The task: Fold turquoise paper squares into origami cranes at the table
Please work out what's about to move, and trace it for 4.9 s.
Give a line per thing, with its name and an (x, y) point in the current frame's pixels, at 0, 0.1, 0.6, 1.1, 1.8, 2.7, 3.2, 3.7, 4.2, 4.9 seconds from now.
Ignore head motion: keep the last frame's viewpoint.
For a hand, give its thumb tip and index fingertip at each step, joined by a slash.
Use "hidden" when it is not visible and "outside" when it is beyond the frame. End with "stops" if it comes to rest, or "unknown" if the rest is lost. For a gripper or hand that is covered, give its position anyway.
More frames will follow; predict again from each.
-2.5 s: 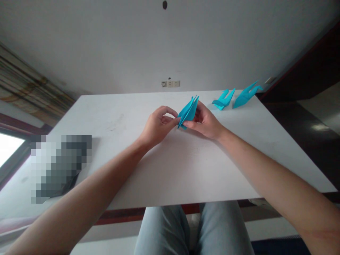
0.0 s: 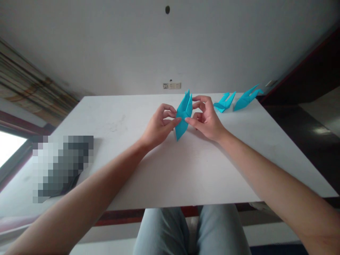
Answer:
left hand: (185, 121)/(173, 115) (185, 120)/(173, 114) (186, 123)/(176, 116) (186, 124)/(176, 114) (183, 118)/(176, 120) (183, 112)/(179, 117) (183, 112)/(178, 118) (183, 112)/(177, 117) (184, 114)/(178, 116) (179, 117)/(176, 111)
right hand: (183, 120)/(191, 102) (185, 118)/(191, 104) (187, 117)/(194, 101) (182, 124)/(185, 117) (183, 121)/(187, 113) (194, 114)/(198, 105) (194, 114)/(197, 107) (191, 114)/(200, 109) (192, 109)/(197, 105) (195, 104)/(198, 106)

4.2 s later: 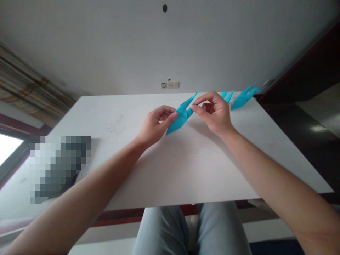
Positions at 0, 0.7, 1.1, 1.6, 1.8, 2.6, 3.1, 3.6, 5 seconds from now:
turquoise origami crane: (180, 116) (187, 118) (200, 111) (203, 110) (203, 110) (202, 112) (199, 111) (186, 116) (178, 123)
left hand: (181, 113)/(176, 116) (177, 116)/(174, 111) (175, 121)/(173, 114) (173, 124)/(174, 124) (174, 125)/(174, 125) (176, 126)/(176, 128) (177, 126)/(176, 129) (181, 129)/(182, 113) (179, 114)/(172, 125)
right hand: (190, 108)/(195, 104) (193, 103)/(196, 105) (205, 96)/(208, 96) (175, 141)/(178, 143) (176, 139)/(179, 140) (201, 104)/(200, 96) (204, 105)/(206, 104) (188, 108)/(192, 112) (183, 119)/(186, 120)

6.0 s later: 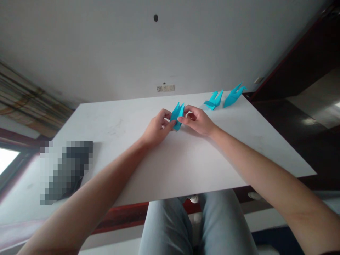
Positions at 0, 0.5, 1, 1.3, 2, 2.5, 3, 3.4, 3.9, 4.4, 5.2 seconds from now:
left hand: (176, 122)/(170, 120) (176, 120)/(169, 109) (175, 118)/(170, 112) (177, 119)/(173, 116) (173, 119)/(170, 118) (171, 116)/(167, 117) (175, 115)/(169, 118) (175, 114)/(169, 111) (180, 122)/(173, 122) (178, 122)/(169, 117) (177, 124)/(170, 124)
right hand: (175, 121)/(182, 118) (177, 119)/(181, 109) (180, 112)/(184, 114) (180, 114)/(185, 109) (177, 121)/(181, 117) (178, 120)/(183, 118) (176, 125)/(180, 119) (178, 120)/(182, 116) (177, 122)/(184, 117) (176, 126)/(179, 121) (177, 125)/(179, 117)

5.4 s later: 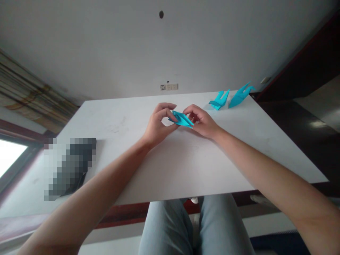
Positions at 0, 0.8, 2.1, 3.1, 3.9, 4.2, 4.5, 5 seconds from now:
turquoise origami crane: (182, 120) (180, 115) (181, 110) (183, 112) (181, 112) (183, 116) (183, 123) (182, 121)
left hand: (181, 124)/(174, 123) (182, 122)/(172, 113) (180, 115)/(172, 108) (178, 122)/(177, 114) (183, 121)/(175, 114) (181, 115)/(178, 119) (184, 124)/(179, 119) (181, 116)/(173, 115)
right hand: (179, 126)/(183, 120) (179, 123)/(183, 120) (183, 115)/(188, 108) (183, 118)/(186, 115) (184, 116)/(186, 107) (182, 121)/(186, 113) (177, 132)/(181, 117) (180, 124)/(184, 112)

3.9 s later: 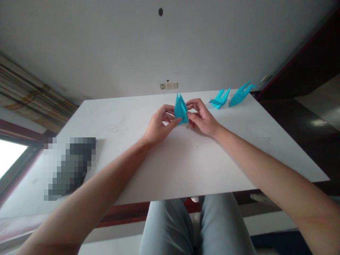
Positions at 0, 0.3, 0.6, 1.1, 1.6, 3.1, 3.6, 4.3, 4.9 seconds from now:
turquoise origami crane: (181, 110) (183, 115) (183, 122) (182, 120) (184, 116) (180, 120) (180, 119) (182, 121) (181, 112)
left hand: (183, 120)/(175, 113) (181, 114)/(178, 117) (184, 122)/(179, 118) (181, 115)/(173, 114) (184, 118)/(177, 117) (178, 110)/(175, 112) (173, 107)/(172, 109) (185, 119)/(176, 115) (183, 115)/(175, 113)
right hand: (184, 115)/(186, 106) (182, 120)/(186, 112) (177, 131)/(182, 116) (180, 123)/(184, 111) (180, 121)/(190, 116) (181, 129)/(176, 124) (178, 124)/(179, 120) (178, 128)/(183, 119) (182, 114)/(185, 110)

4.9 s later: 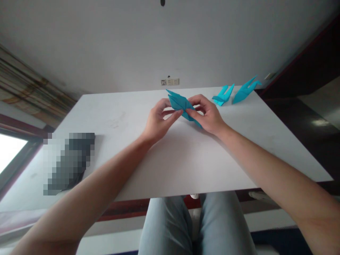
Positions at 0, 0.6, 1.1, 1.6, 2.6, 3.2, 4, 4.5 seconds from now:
turquoise origami crane: (183, 108) (182, 109) (186, 100) (187, 104) (183, 110) (184, 112) (186, 112) (187, 114)
left hand: (185, 111)/(177, 109) (187, 111)/(179, 111) (193, 120)/(181, 118) (187, 120)/(174, 105) (188, 118)/(176, 119) (185, 116)/(176, 122) (187, 116)/(171, 119) (188, 118)/(172, 121)
right hand: (184, 110)/(187, 107) (183, 117)/(187, 111) (186, 109)/(192, 106) (186, 111)/(193, 108) (185, 113)/(190, 110) (182, 116)/(189, 112) (184, 116)/(189, 110) (185, 118)/(190, 113)

